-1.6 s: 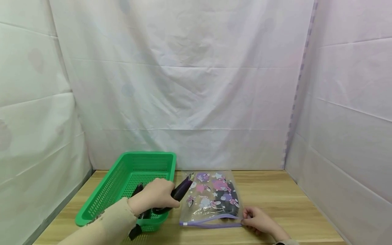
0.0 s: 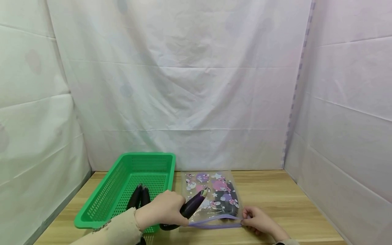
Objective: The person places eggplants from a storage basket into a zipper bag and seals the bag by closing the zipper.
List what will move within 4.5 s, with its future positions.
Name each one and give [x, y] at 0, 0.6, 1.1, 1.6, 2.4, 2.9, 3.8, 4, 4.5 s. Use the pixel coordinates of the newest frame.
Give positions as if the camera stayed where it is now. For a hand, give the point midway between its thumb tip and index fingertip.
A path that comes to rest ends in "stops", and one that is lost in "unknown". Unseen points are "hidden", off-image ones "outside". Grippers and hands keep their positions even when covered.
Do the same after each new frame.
dark purple eggplant: [187, 211] [190, 217] [192, 224] [195, 230] [199, 237] [199, 237] [206, 227] [208, 226] [210, 224]
left hand: [183, 221] [185, 227] [189, 234] [192, 239] outside outside [203, 234] [205, 232] [211, 230]

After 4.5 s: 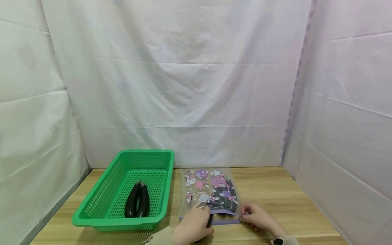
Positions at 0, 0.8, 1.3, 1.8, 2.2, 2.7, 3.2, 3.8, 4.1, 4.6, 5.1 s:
dark purple eggplant: [209, 220] [209, 219] [212, 217] [212, 209] [212, 205] [212, 197] stops
left hand: [210, 227] [206, 232] [207, 233] [209, 227] [207, 223] [210, 218] [210, 210] [202, 221] [184, 213] [146, 184] [136, 183]

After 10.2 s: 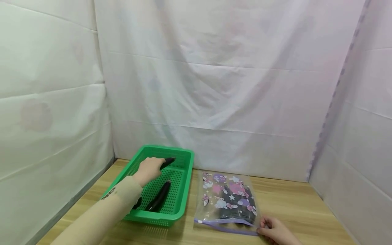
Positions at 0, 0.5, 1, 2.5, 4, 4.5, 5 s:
dark purple eggplant: [159, 167] [159, 166] [159, 164] [165, 164] [178, 173] [184, 177] [190, 181]
left hand: [162, 168] [162, 166] [163, 166] [169, 166] [182, 176] [188, 182] [195, 187]

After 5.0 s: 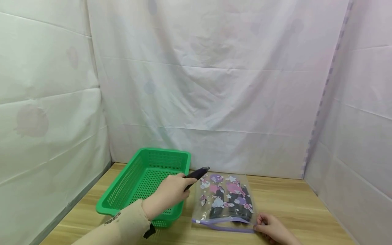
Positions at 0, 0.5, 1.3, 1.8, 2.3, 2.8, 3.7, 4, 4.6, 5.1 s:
dark purple eggplant: [187, 181] [194, 184] [206, 202] [211, 213] [218, 226] [219, 232] [215, 226] [216, 225] [219, 224] [222, 223]
left hand: [192, 187] [199, 194] [211, 213] [217, 225] [223, 241] outside [213, 242] [213, 244] [215, 244] [219, 240]

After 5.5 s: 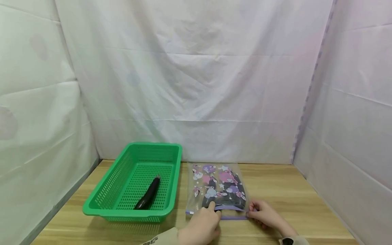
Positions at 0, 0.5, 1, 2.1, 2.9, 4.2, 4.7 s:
dark purple eggplant: [218, 213] [219, 214] [219, 215] [222, 208] [222, 201] stops
left hand: [217, 226] [218, 228] [219, 239] [220, 228] [222, 221] [220, 233] [188, 198]

